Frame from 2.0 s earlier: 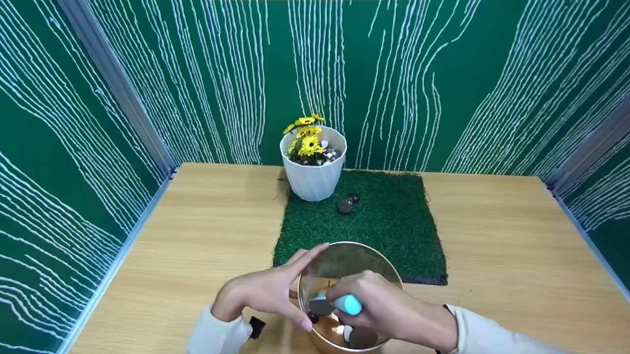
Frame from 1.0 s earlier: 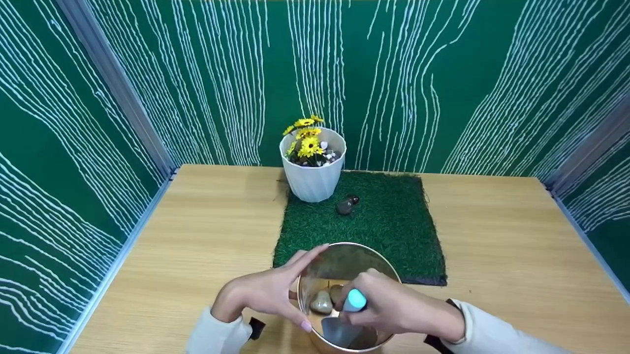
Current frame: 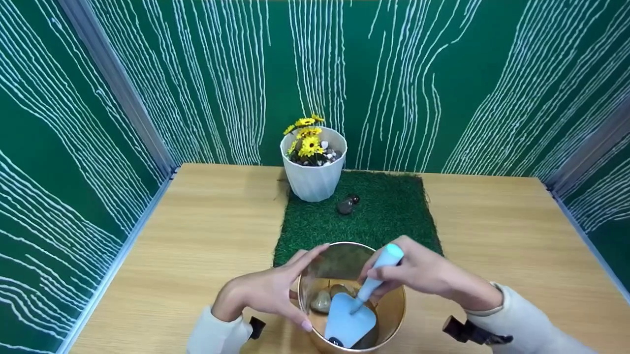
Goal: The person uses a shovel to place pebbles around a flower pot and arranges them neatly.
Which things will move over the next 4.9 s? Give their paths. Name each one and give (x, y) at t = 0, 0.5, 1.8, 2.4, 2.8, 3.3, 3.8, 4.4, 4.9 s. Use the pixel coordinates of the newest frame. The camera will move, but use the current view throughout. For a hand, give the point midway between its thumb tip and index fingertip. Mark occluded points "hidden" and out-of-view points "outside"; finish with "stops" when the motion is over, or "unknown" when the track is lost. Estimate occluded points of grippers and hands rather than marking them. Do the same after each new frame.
light blue shovel: (363, 295) (370, 286) (405, 198) (396, 194) (394, 186) (407, 191) (395, 239) (374, 294) (368, 301)
small glossy black pebble: (335, 342) (336, 335) (365, 199) (363, 190) stops
right hand: (376, 274) (390, 256) (437, 186) (421, 189) (415, 183) (440, 179) (428, 220) (381, 292) (375, 303)

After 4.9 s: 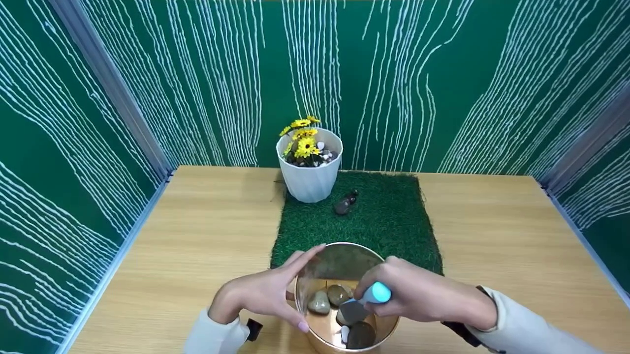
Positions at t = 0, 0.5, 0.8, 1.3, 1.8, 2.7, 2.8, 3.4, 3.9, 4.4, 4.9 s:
light blue shovel: (364, 300) (361, 312) (356, 314) (353, 303) (365, 293) (374, 276) (377, 270) (391, 219) (382, 202) (362, 208) (358, 212)
large oval brown pebble: (360, 335) (355, 341) (349, 343) (341, 339) (341, 334) (341, 312) (342, 305) (351, 236) (344, 207) (327, 210) (325, 211)
right hand: (372, 303) (370, 315) (362, 313) (362, 292) (378, 272) (396, 248) (399, 242) (421, 197) (412, 187) (389, 197) (384, 200)

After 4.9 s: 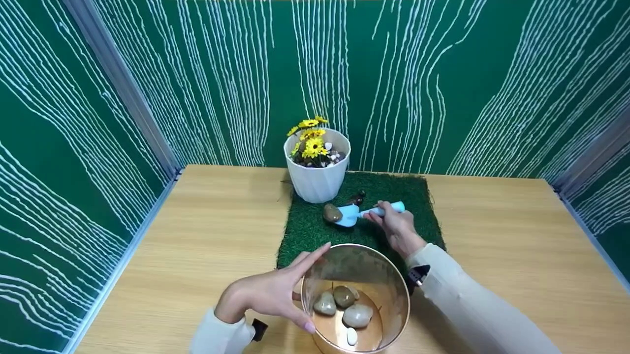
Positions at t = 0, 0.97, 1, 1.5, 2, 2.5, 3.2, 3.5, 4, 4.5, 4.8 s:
light blue shovel: (365, 213) (377, 219) (379, 218) (410, 227) (361, 269) (345, 280) (339, 291) (344, 293) (350, 313) (351, 311) (354, 306)
gray-green pebble: (325, 304) (325, 304) (325, 304) (325, 304) (325, 304) (325, 304) (324, 320) (326, 326) (331, 334) (336, 343) (337, 342)
right hand: (392, 202) (407, 205) (409, 205) (442, 209) (372, 264) (352, 281) (347, 288) (352, 289) (356, 305) (358, 302) (361, 295)

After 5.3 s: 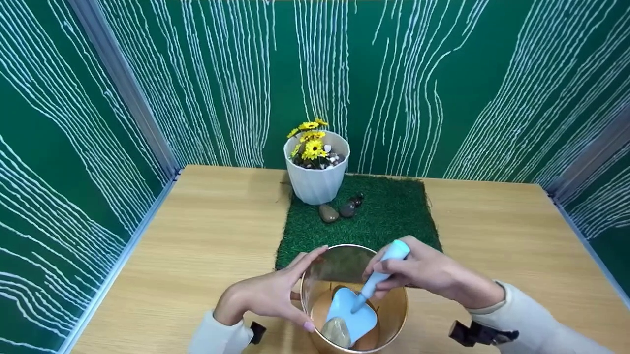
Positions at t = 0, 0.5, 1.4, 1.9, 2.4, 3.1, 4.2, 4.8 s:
light blue shovel: (366, 293) (371, 287) (407, 204) (404, 195) (385, 191) (395, 190) hidden (357, 315)
gray-green pebble: (336, 332) (337, 323) (365, 209) (371, 189) (353, 187) (346, 193) stops
right hand: (381, 269) (394, 259) (437, 189) (430, 185) (406, 183) (421, 180) unknown

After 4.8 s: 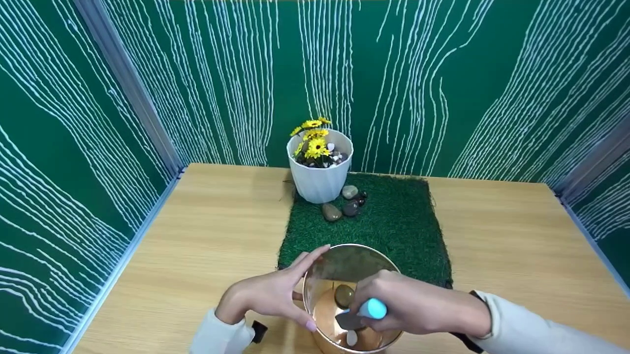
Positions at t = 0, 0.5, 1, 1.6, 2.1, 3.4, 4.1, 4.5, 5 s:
light blue shovel: (359, 316) (357, 319) (362, 317) (361, 310) (370, 295) (391, 207) (352, 219) (354, 223) (367, 225)
small white pebble: (351, 338) (346, 340) hidden hidden (340, 339) (348, 215) (316, 219) stops
right hand: (370, 319) (367, 327) (368, 314) (369, 299) (387, 270) (420, 189) (377, 205) (378, 210) (395, 209)

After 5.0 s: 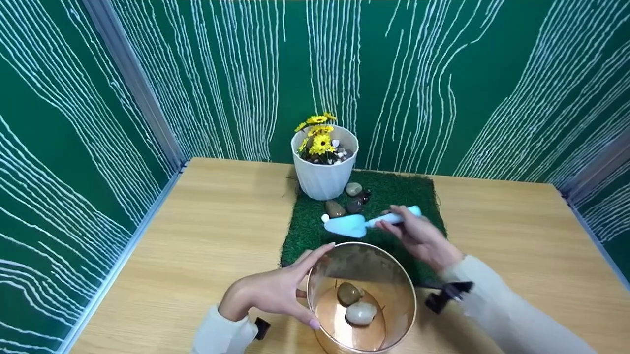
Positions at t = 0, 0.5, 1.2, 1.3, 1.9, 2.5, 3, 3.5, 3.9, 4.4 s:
light blue shovel: (371, 223) (410, 223) (377, 281) (376, 282) (368, 292) (374, 301) (368, 309) (368, 303) (362, 310) (374, 296)
large pale gray pebble: (360, 314) (360, 314) (360, 314) (360, 314) (360, 314) (366, 340) (362, 343) (357, 345) (352, 344) (351, 337)
right hand: (400, 208) (440, 200) (385, 277) (383, 278) (378, 295) (378, 300) (375, 304) (372, 291) (371, 298) (385, 275)

